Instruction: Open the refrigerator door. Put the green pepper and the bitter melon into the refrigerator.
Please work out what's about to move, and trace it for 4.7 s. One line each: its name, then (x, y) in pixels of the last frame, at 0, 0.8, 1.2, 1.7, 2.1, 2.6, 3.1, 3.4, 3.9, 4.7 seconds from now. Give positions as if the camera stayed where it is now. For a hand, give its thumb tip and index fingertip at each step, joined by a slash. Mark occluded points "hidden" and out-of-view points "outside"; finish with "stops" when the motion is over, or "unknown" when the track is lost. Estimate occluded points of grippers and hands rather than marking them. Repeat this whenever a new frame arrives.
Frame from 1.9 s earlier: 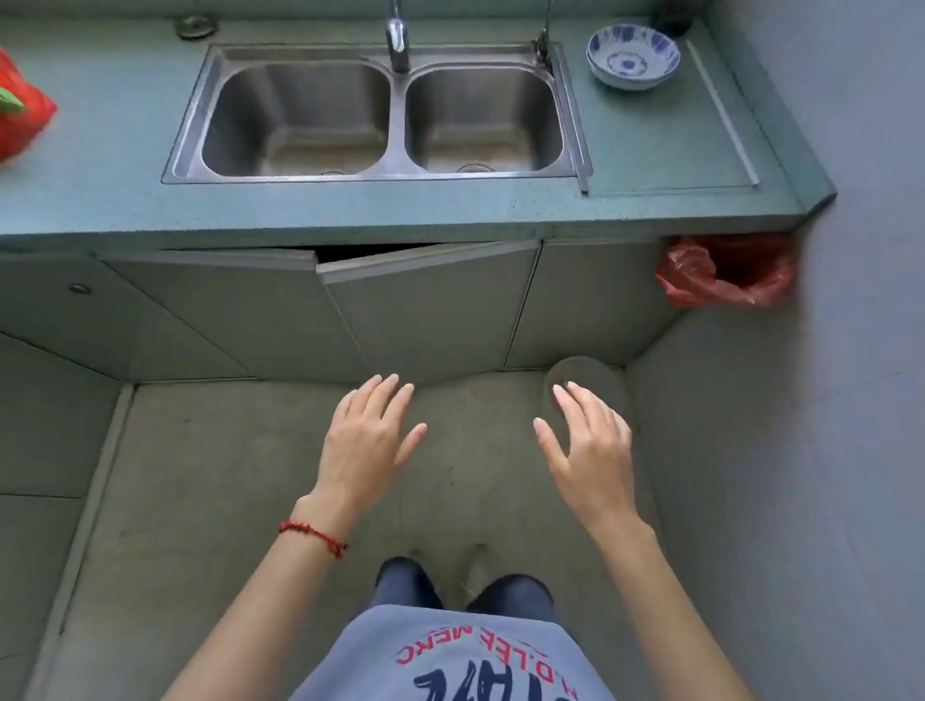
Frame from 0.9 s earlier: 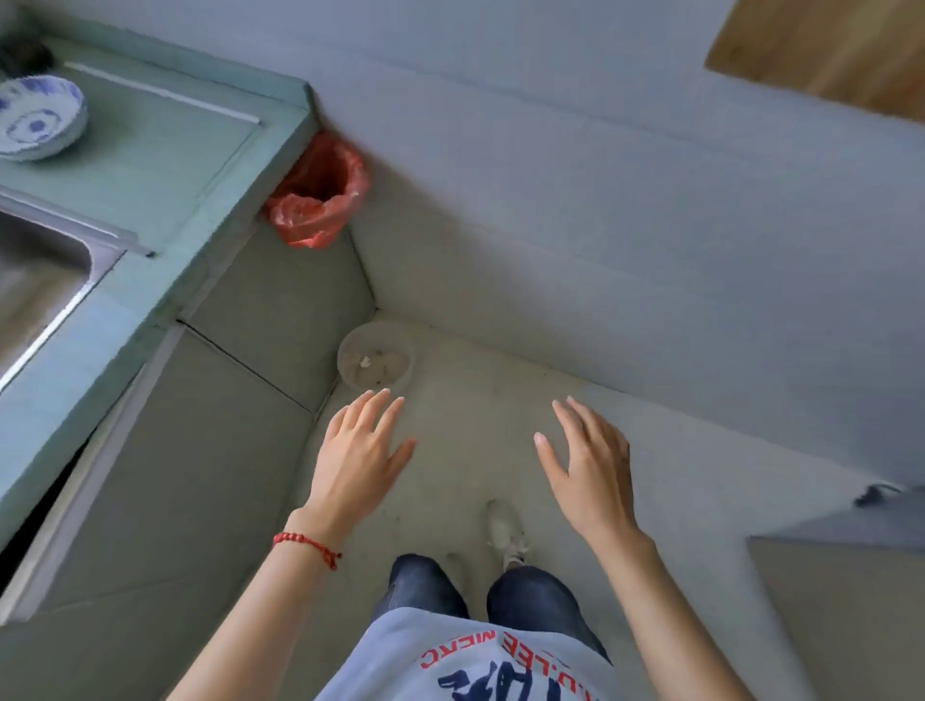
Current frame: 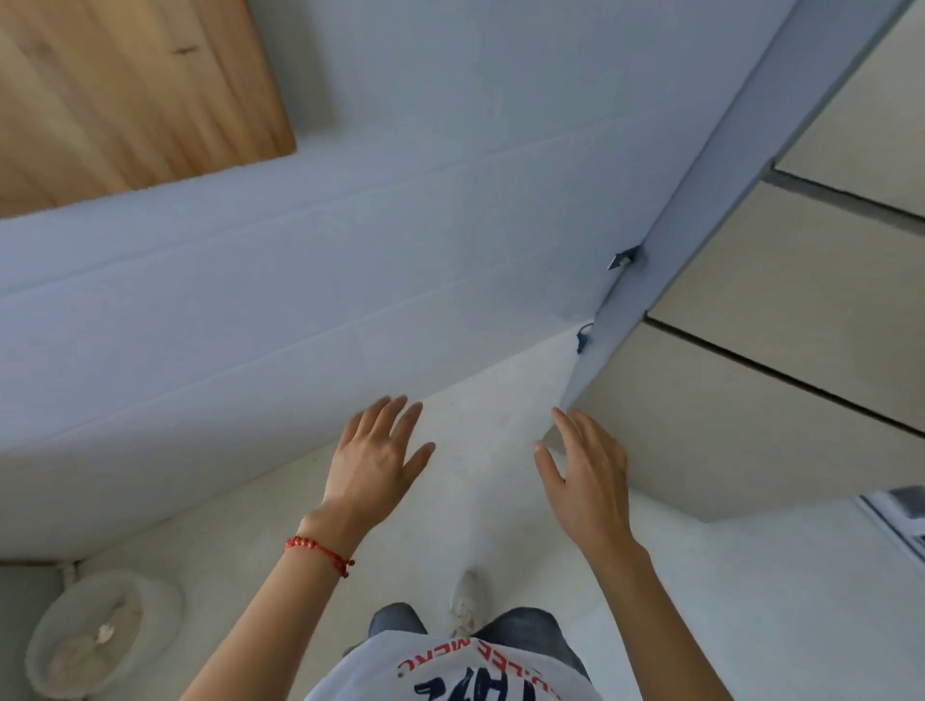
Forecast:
upper refrigerator door: (872, 123) (872, 123) (872, 123) outside outside outside outside hidden hidden hidden
left hand: (433, 428)/(409, 420) (639, 200)/(623, 208) (760, 88)/(762, 90) (889, 15)/outside (892, 2)/outside (892, 24)/outside outside outside outside outside
right hand: (536, 441)/(554, 419) (728, 224)/(762, 223) (824, 105)/(911, 98) (895, 8)/outside (884, 25)/outside (904, 84)/outside outside unknown

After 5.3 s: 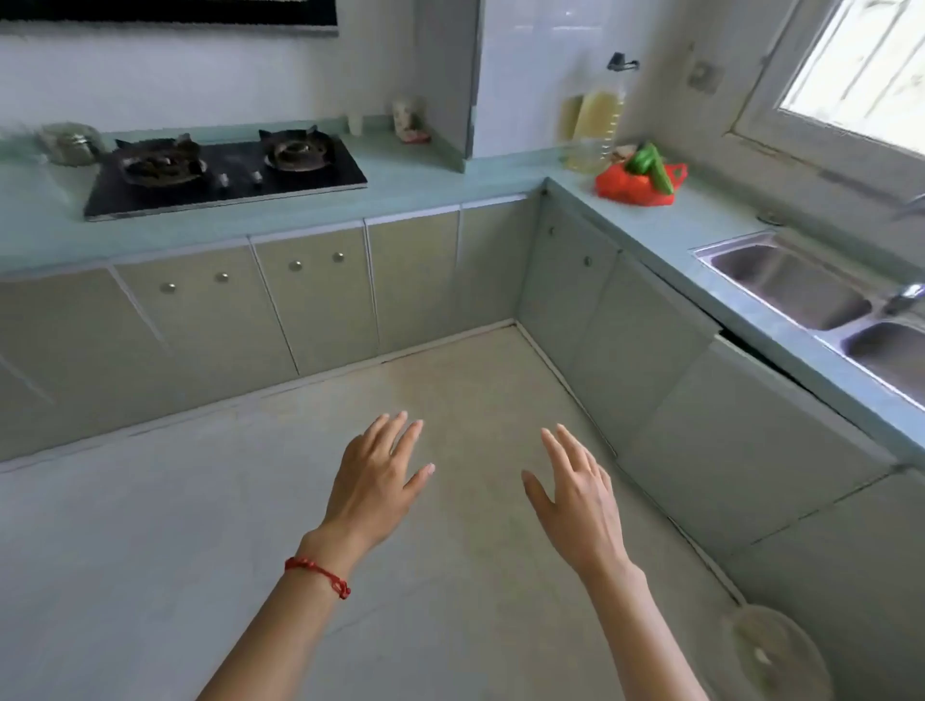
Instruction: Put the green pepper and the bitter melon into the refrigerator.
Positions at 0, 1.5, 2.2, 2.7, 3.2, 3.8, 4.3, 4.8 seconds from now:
left hand: (427, 462)/(410, 437) (583, 246)/(568, 245) (625, 179)/(612, 179) (630, 160)/(627, 152) (640, 154)/(632, 151) (640, 154)/(630, 157) (632, 142)/(625, 151) (636, 145)/(633, 144)
right hand: (524, 475)/(546, 434) (639, 267)/(655, 253) (660, 194)/(672, 187) (657, 171)/(669, 165) (659, 166)/(671, 164) (657, 158)/(668, 158) (645, 167)/(657, 168) (660, 152)/(668, 153)

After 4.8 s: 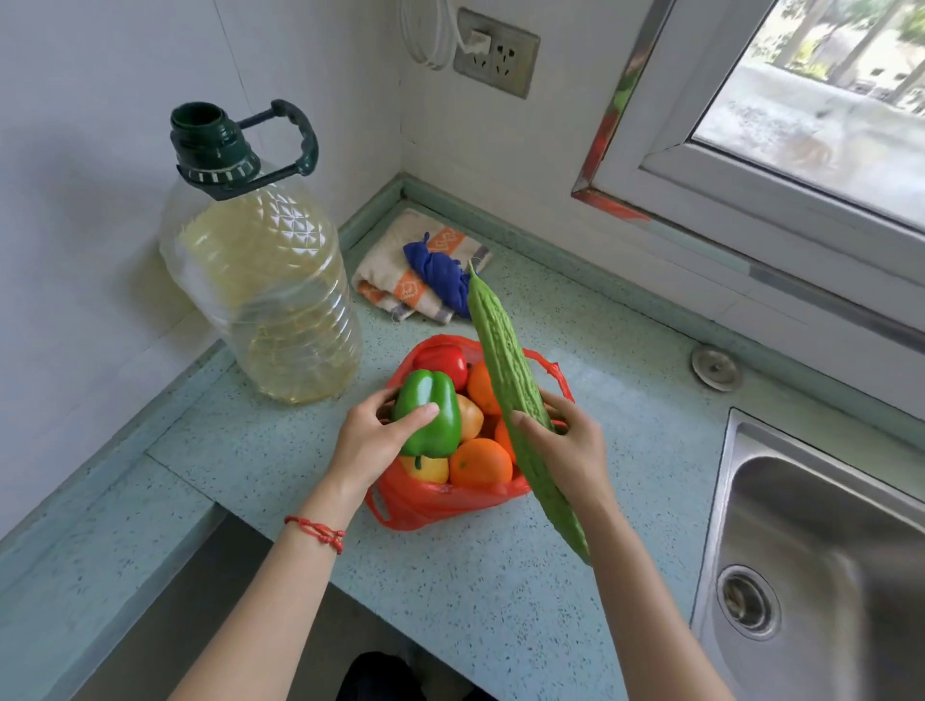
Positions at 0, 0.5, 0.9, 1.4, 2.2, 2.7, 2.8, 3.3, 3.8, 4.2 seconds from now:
green bell pepper: (428, 413) (535, 470) (679, 658) outside hidden hidden hidden hidden hidden hidden
long green bitter melon: (523, 416) (644, 527) outside outside hidden hidden hidden hidden hidden hidden
left hand: (438, 407)/(422, 387) (550, 469)/(532, 439) (713, 686)/(689, 621) outside unknown
right hand: (515, 412)/(528, 387) (642, 520)/(656, 496) outside outside unknown

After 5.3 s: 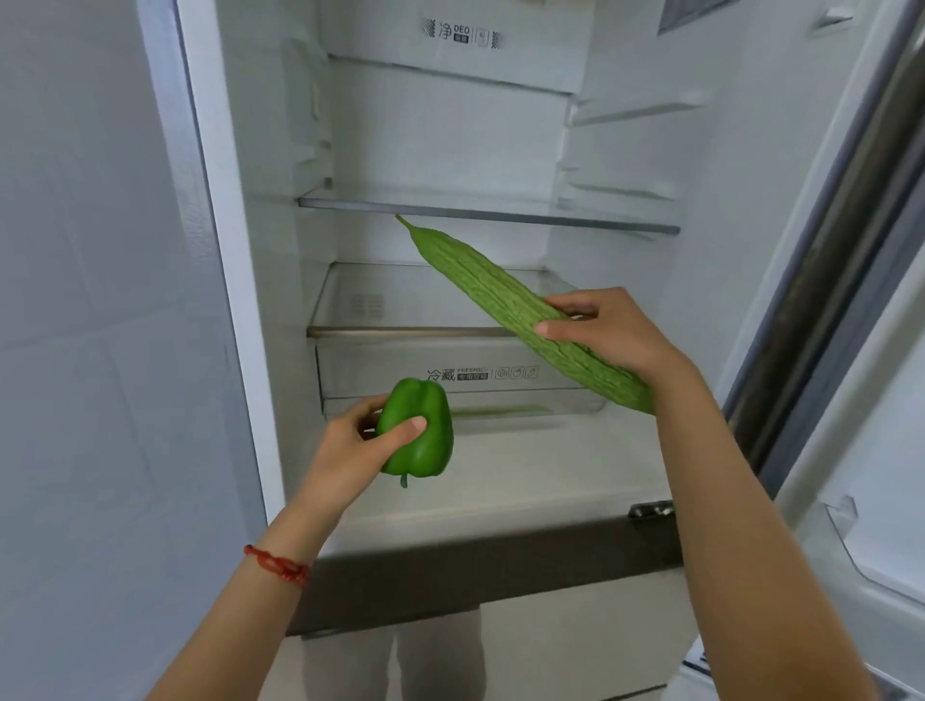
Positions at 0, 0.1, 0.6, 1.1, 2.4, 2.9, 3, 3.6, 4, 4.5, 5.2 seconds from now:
green bell pepper: (415, 428) (416, 423) (421, 421) (415, 413) (493, 127) (453, 140) (447, 153) (449, 171) stops
long green bitter melon: (532, 318) (517, 307) (494, 271) (494, 276) (508, 281) stops
left hand: (419, 414)/(405, 390) (420, 410)/(406, 387) (427, 412)/(413, 387) (424, 402)/(407, 378) (506, 107)/(489, 93) (479, 141)/(437, 101) (474, 154)/(440, 114) (475, 176)/(451, 144) (477, 154)/(450, 109) (519, 244)/(500, 208) (464, 547)/(452, 503)
right hand: (535, 327)/(530, 300) (524, 318)/(521, 291) (498, 279)/(498, 257) (492, 271)/(495, 274) (514, 331)/(510, 323) (512, 331)/(506, 318) (513, 329)/(506, 317) (517, 331)/(507, 316) (521, 331)/(508, 314) (520, 336)/(512, 324) (532, 549)/(540, 516)

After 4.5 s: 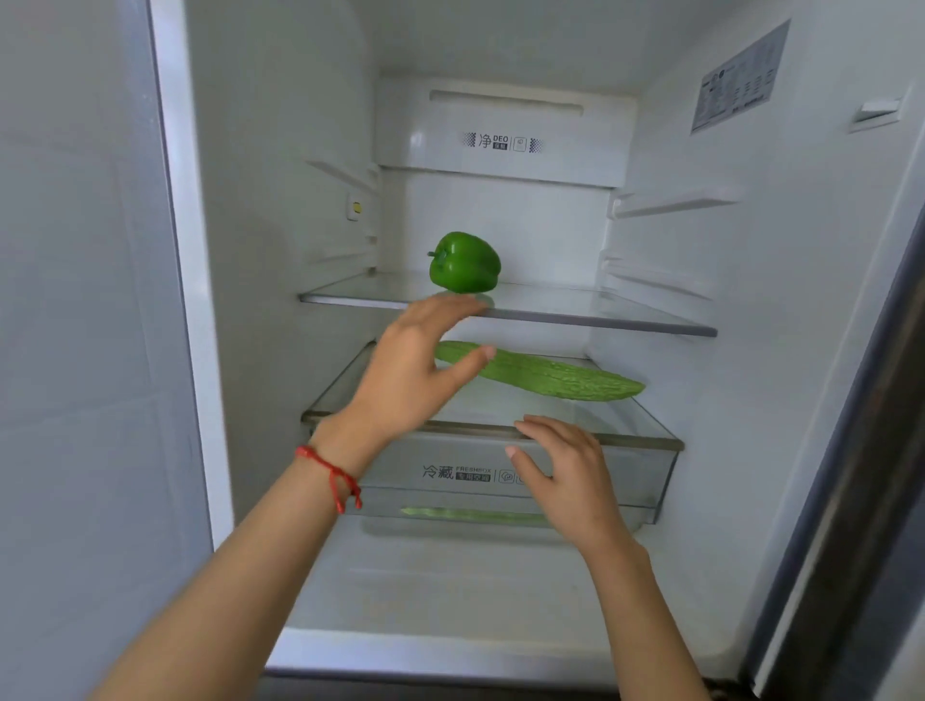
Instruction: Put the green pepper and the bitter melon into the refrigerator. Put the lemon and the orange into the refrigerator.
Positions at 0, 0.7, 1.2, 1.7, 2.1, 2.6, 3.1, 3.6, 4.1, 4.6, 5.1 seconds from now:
left hand: (494, 348)/(484, 308) outside/(412, 636) outside unknown
right hand: (511, 443)/(512, 425) outside/(513, 677) outside unknown

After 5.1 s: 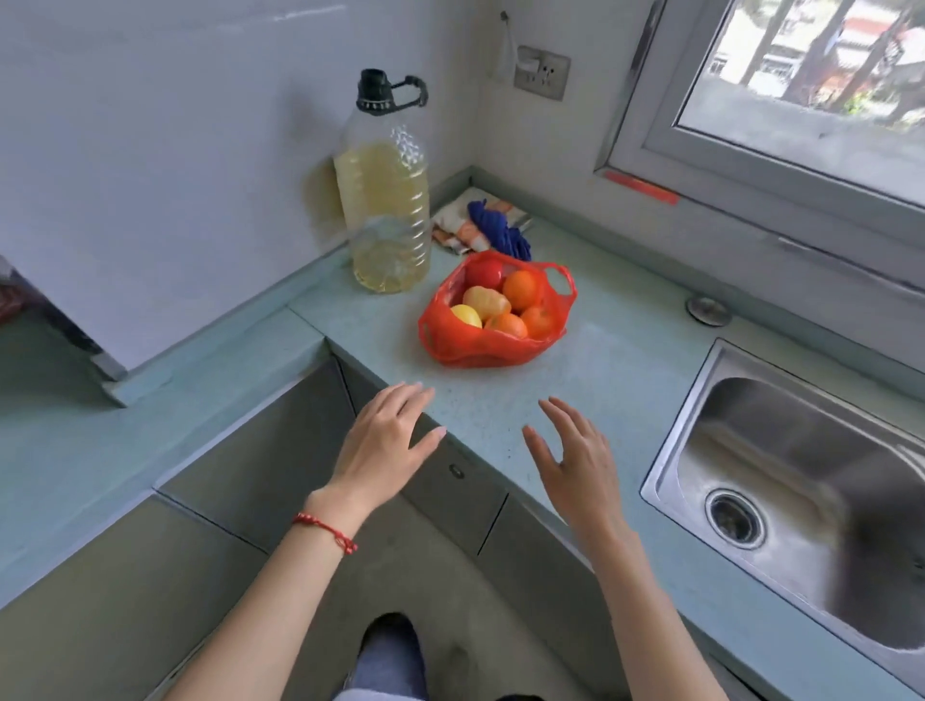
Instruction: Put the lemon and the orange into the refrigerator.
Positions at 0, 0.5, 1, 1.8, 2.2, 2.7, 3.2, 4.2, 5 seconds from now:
yellow lemon: (464, 317) (464, 317) (464, 319) (453, 306) (442, 308) (466, 279) (557, 348) outside outside
orange: (506, 328) (506, 328) (506, 328) (502, 325) (496, 328) (530, 313) (622, 417) outside outside
left hand: (441, 423)/(426, 387) (470, 312)/(467, 292) (473, 310)/(461, 298) (466, 291)/(450, 280) (454, 291)/(439, 285) (479, 260)/(471, 264) (576, 340)/(572, 332) outside unknown
right hand: (526, 429)/(539, 401) (513, 322)/(527, 310) (510, 299)/(522, 295) (495, 309)/(519, 308) (483, 311)/(509, 309) (526, 297)/(550, 295) (629, 394)/(661, 404) outside unknown

